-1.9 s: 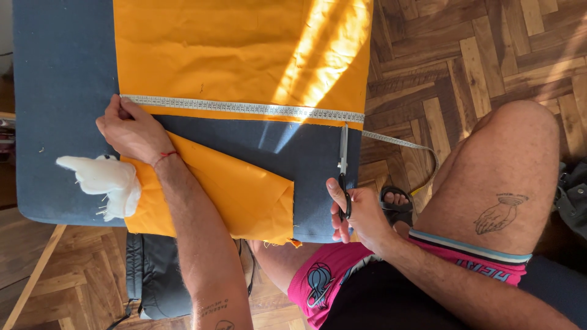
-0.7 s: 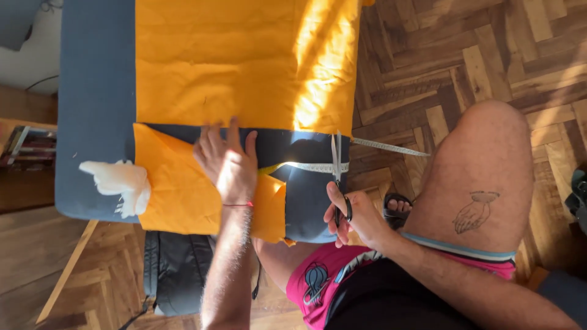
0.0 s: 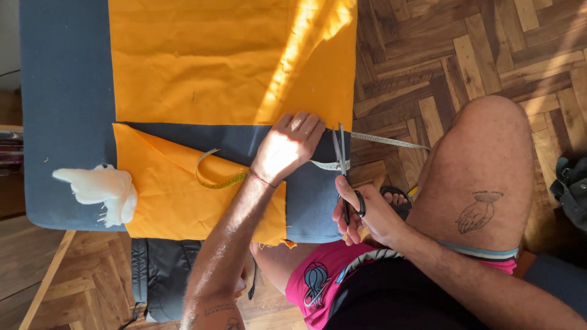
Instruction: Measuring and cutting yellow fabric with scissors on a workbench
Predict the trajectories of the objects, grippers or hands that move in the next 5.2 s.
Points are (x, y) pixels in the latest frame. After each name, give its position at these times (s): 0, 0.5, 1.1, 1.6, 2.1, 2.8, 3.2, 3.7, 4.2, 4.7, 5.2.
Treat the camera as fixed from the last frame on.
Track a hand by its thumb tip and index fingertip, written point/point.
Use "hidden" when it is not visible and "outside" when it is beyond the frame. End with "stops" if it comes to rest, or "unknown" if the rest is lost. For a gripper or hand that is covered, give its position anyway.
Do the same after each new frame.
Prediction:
black-handled scissors: (344, 172) (343, 169) (343, 167) (340, 165) (337, 160) (331, 153) (333, 145) (334, 134) stops
large yellow fabric sheet: (234, 55) (233, 52) (236, 53) (234, 53) (234, 53) (231, 28) (235, 17) (238, 13) (239, 12) (236, 20) (234, 21)
right hand: (337, 179)/(334, 218) (335, 174)/(334, 214) (334, 175)/(335, 216) (331, 173)/(330, 210) (321, 170)/(325, 203) (313, 161)/(319, 194) (313, 150)/(317, 186) (314, 140)/(317, 179) (317, 140)/(323, 177) (316, 141)/(322, 178) (317, 134)/(319, 176)

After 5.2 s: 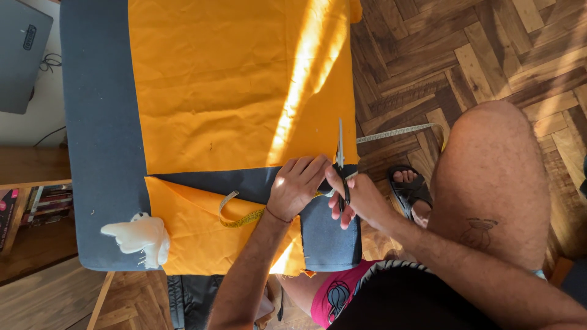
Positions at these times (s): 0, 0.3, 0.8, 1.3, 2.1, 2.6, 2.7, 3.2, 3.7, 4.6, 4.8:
black-handled scissors: (340, 163) (341, 155) (338, 147) (337, 144) (336, 127) (336, 120) (336, 119) (336, 109) (337, 98) (337, 78) (337, 68)
right hand: (325, 170)/(331, 205) (324, 163)/(331, 198) (322, 155)/(329, 190) (322, 152)/(329, 184) (322, 135)/(327, 170) (319, 126)/(328, 162) (318, 128)/(328, 162) (320, 117)/(330, 151) (320, 105)/(330, 141) (320, 81)/(331, 119) (321, 72)/(330, 112)

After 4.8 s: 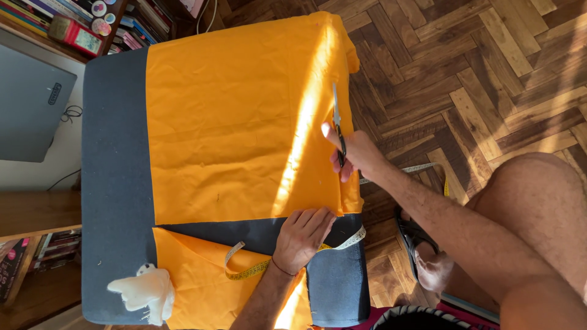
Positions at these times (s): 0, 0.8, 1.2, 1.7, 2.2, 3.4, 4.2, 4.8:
black-handled scissors: (338, 123) (337, 109) (337, 100) (336, 89) (336, 78) (333, 53) (369, 72) outside
left hand: (334, 220)/(333, 215) (336, 217)/(332, 215) (337, 216)/(333, 215) (337, 217)/(333, 215) (336, 217)/(333, 213) (336, 215)/(332, 212) (347, 222)/(336, 215) (321, 271)/(291, 303)
right hand: (322, 127)/(332, 162) (320, 111)/(331, 146) (318, 101)/(331, 136) (319, 93)/(332, 127) (319, 80)/(332, 114) (318, 50)/(329, 89) (352, 63)/(374, 98) outside

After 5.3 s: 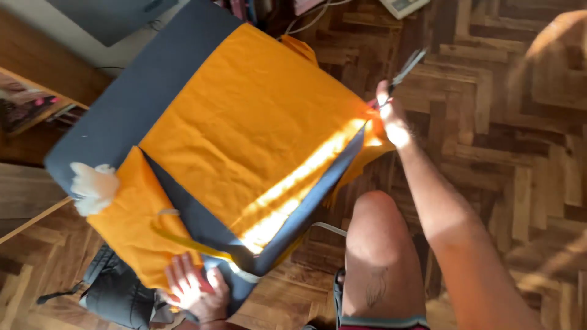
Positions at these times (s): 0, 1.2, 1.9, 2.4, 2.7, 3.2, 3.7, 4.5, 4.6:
black-handled scissors: (395, 82) (359, 207) (335, 256) (335, 246) (336, 245) (334, 245) (333, 244) stops
large yellow fabric sheet: (259, 135) (209, 202) (206, 188) (210, 187) (210, 191) (211, 187) (212, 186) (212, 191) (212, 191)
blue padded workbench: (209, 147) (173, 183) (171, 201) stops
left hand: (213, 269)/(184, 257) (119, 293)/(85, 282) (293, 239)/(287, 231) (308, 232)/(306, 222) (310, 233)/(308, 223) (308, 229)/(306, 221) (308, 222)/(309, 216) (311, 227)/(310, 220) (311, 227)/(309, 221)
right hand: (384, 84)/(366, 109) (339, 224)/(340, 237) (334, 271)/(347, 300) (329, 263)/(347, 292) (331, 261)/(353, 288) (329, 266)/(351, 292) (327, 260)/(347, 292) (322, 258)/(344, 289) (323, 257)/(345, 287)

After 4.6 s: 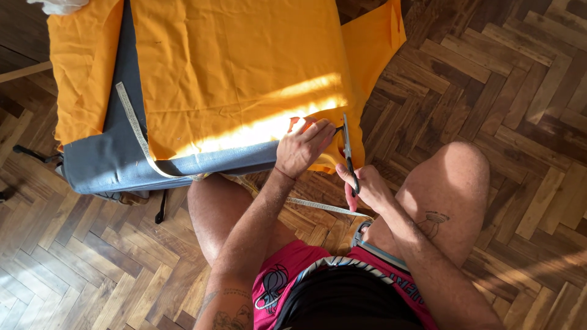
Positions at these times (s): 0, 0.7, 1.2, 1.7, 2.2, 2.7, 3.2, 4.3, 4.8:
black-handled scissors: (349, 154) (347, 148) (347, 142) (345, 131) (345, 125) (344, 117) (344, 112) (344, 101) (340, 91)
right hand: (335, 167)/(347, 205) (333, 160)/(346, 198) (333, 151)/(345, 188) (334, 141)/(343, 179) (335, 134)/(344, 170) (334, 127)/(342, 161) (332, 117)/(343, 153) (332, 109)/(341, 139) (328, 104)/(341, 135)

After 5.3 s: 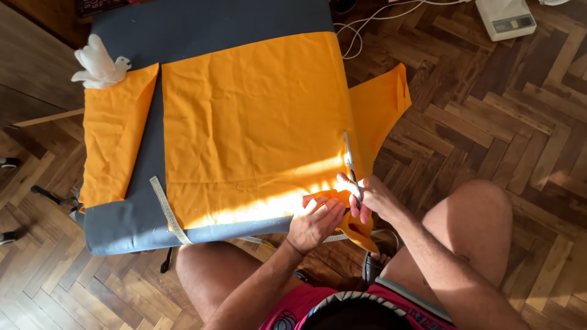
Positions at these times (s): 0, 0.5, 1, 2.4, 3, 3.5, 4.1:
black-handled scissors: (350, 167) (352, 159) (349, 150) (346, 132) (344, 124) (343, 117) (343, 109)
right hand: (339, 180)/(351, 207) (337, 163)/(351, 199) (338, 158)/(353, 193) (335, 138)/(346, 167) (333, 127)/(344, 159) (331, 121)/(342, 151) (329, 108)/(341, 141)

